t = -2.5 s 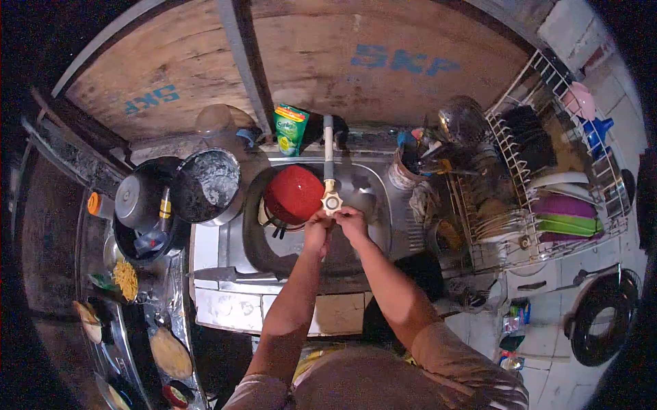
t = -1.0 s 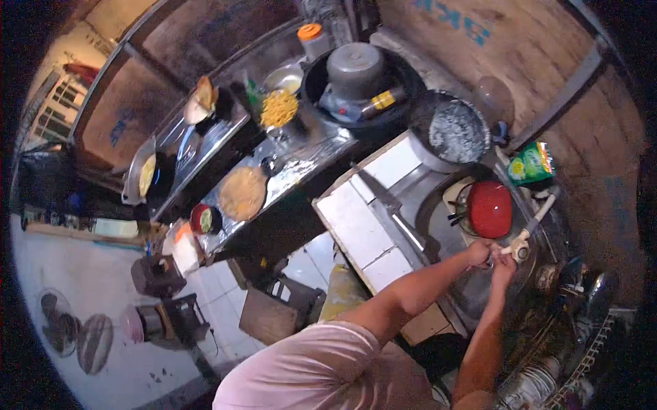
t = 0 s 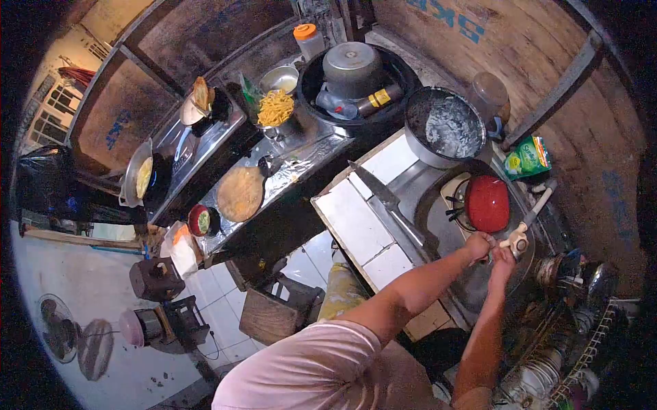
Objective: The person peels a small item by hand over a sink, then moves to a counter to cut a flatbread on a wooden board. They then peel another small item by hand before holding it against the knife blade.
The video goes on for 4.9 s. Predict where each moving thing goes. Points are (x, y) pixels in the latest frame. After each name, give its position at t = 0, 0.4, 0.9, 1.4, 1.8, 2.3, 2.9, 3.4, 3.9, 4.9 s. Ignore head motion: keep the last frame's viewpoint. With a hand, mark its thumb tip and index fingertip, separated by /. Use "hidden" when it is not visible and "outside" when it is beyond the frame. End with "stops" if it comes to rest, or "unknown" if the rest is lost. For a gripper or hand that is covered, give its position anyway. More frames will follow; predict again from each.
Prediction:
small raw shrimp: (492, 249) (492, 249) (489, 251) (484, 249) (484, 270) (526, 286) hidden hidden (254, 188) (220, 196)
low brown stool: (275, 312) (275, 312) (275, 312) (275, 312) (275, 312) (275, 312) (275, 312) (275, 312) (275, 312) (278, 330)
left hand: (493, 244)/(496, 248) (495, 248)/(493, 245) (495, 252)/(497, 250) (489, 252)/(488, 245) (483, 284)/(481, 274) (511, 316)/(519, 296) (328, 246)/(337, 237) (229, 204)/(236, 197) (222, 210)/(226, 208) (223, 302)/(226, 301)
right hand: (495, 249)/(499, 243) (499, 256)/(505, 246) (514, 257)/(526, 235) (516, 247)/(528, 245) (493, 276)/(489, 267) (530, 288)/(527, 273) (521, 271)/(528, 262) (500, 212)/(494, 215) (234, 186)/(233, 181) (203, 194)/(204, 192)

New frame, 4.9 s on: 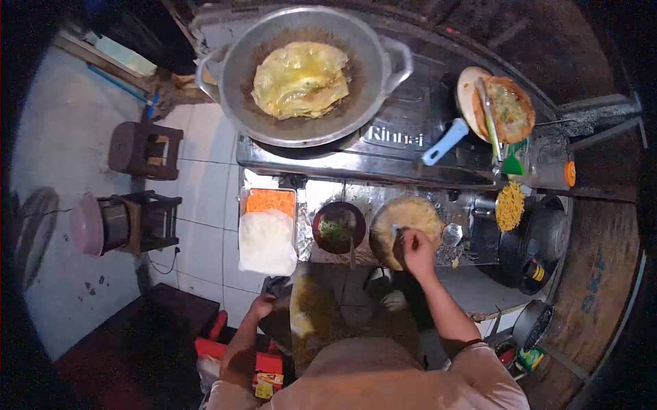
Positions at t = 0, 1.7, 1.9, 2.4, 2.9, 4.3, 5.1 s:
large kitchen knife: (487, 337) (487, 337) (492, 333) (494, 318) (437, 257) (412, 253) (419, 260)
small raw shrimp: (398, 232) (402, 234) (402, 234) (402, 234) (405, 231) (412, 242) (413, 244)

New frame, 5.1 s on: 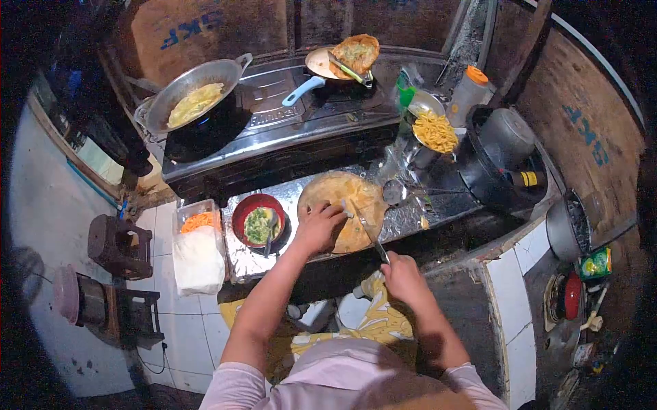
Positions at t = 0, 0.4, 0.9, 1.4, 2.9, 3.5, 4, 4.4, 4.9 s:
large kitchen knife: (370, 232) (363, 235) (379, 235) (371, 230) (359, 230) (355, 220) stops
small raw shrimp: (346, 212) (345, 211) (338, 209) (332, 213) (339, 211) stops
left hand: (337, 226)/(344, 215) (336, 228)/(344, 215) (349, 214)/(342, 205) (331, 221)/(334, 213) (340, 220)/(338, 208) (339, 221)/(337, 209) (344, 218)/(339, 209) stops
right hand: (384, 266)/(390, 261) (381, 277)/(387, 272) (392, 272)/(397, 261) (390, 270)/(394, 259) (388, 268)/(383, 239) (382, 241)/(382, 239) (376, 234)/(377, 237) (385, 239)/(382, 235) (378, 236)/(381, 236)

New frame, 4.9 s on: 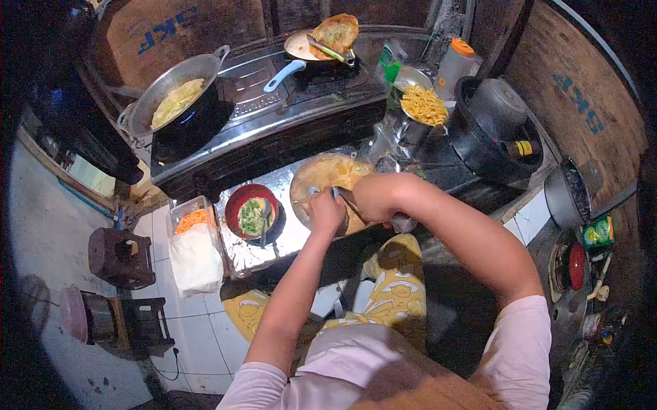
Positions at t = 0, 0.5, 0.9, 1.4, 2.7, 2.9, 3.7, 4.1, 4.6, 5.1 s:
left hand: (338, 199)/(332, 193) (336, 198)/(332, 193) (335, 197)/(331, 191) (327, 184)/(336, 182) (331, 190)/(339, 185) (329, 191)/(339, 185) (332, 197)/(337, 190) (332, 197)/(331, 191) (329, 196)/(331, 191) (328, 201)/(337, 191)
right hand: (373, 214)/(376, 215) (371, 216)/(372, 215) (378, 218)/(381, 219) (385, 223)/(384, 220) (380, 210)/(387, 217) (380, 210)/(387, 214) (374, 212)/(387, 217) (375, 210)/(390, 219) (380, 218)/(389, 219) (387, 220)/(394, 222)

